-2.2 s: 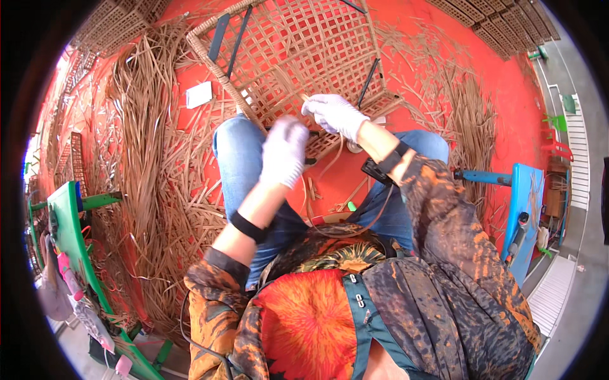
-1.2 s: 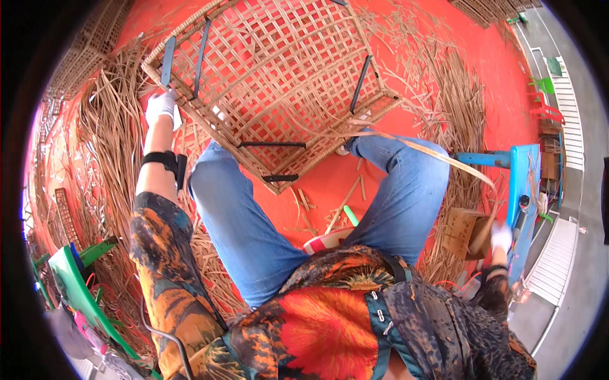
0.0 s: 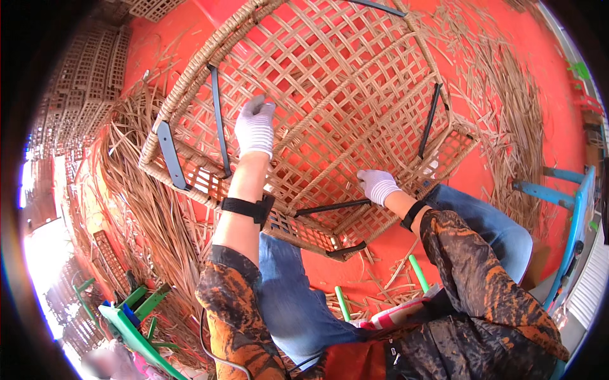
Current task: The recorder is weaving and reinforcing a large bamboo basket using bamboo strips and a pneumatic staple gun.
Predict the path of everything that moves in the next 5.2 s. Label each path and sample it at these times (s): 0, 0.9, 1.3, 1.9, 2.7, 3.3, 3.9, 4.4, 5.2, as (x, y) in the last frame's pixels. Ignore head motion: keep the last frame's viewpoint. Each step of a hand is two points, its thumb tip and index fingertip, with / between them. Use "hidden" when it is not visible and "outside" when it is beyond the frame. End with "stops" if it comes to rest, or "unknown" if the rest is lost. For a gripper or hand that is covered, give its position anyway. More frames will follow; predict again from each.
large woven bamboo basket: (309, 119) (313, 124) (310, 146) (308, 138) (313, 147) (312, 143) (313, 127) (309, 129) (311, 143)
long thin bamboo strip: (338, 157) (285, 100) (280, 104) (285, 105) (301, 132) (300, 136) (320, 146) (297, 122) (312, 125)
left hand: (268, 103)/(264, 100) (268, 88)/(260, 93) (263, 91)/(260, 93) (283, 109)/(286, 94) (288, 114)/(285, 112) (285, 110)/(264, 116) (281, 108)/(276, 113) (279, 106)/(273, 112) (288, 120)/(284, 116)
right hand: (362, 186)/(362, 181) (295, 114)/(304, 106) (291, 113)/(297, 105) (289, 109)/(290, 113) (313, 135)/(312, 139) (308, 139)/(306, 149) (334, 158)/(338, 158) (311, 139)/(315, 124) (322, 141)/(323, 140)

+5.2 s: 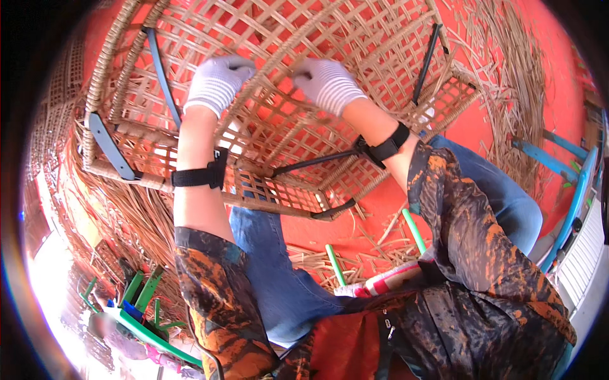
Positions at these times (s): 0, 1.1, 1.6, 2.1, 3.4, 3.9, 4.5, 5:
large woven bamboo basket: (281, 93) (290, 100) (287, 104) (286, 106) (290, 100) (286, 104) (288, 105) (292, 101)
long thin bamboo strip: (281, 72) (369, 174) (351, 126) (315, 113) (353, 173) (381, 180) (391, 119) (393, 116)
left hand: (250, 70)/(246, 66) (255, 60)/(251, 55) (255, 60)/(252, 56) (258, 59)/(255, 55) (255, 60)/(252, 56) (252, 63)/(250, 59) (251, 57)/(248, 53) (248, 59)/(245, 55)
right hand: (294, 89)/(297, 88) (409, 210)/(407, 206) (363, 148)/(366, 135) (326, 120)/(328, 127) (326, 120)/(333, 112) (324, 131)/(319, 142) (330, 113)/(333, 104) (331, 132)/(332, 138)

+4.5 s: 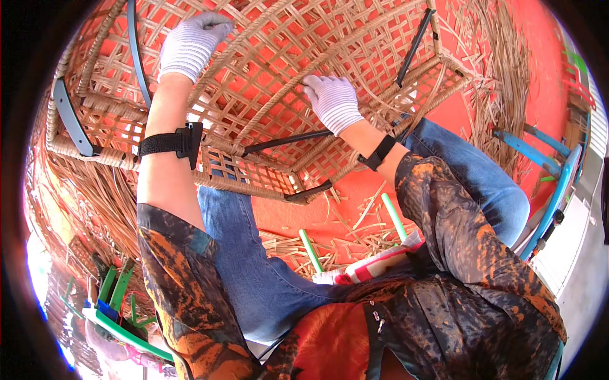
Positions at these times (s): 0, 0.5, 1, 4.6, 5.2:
large woven bamboo basket: (262, 78) (265, 74) (267, 46) (448, 329) (448, 329)
long thin bamboo strip: (371, 97) (372, 95) (311, 112) (533, 222) (469, 326)
left hand: (227, 26)/(224, 24) (223, 28)/(221, 25) (242, 90)/(240, 86) unknown
right hand: (306, 89)/(309, 80) (306, 110)/(307, 116) (333, 132)/(335, 130) (552, 141)/(551, 131) (458, 343)/(478, 322)

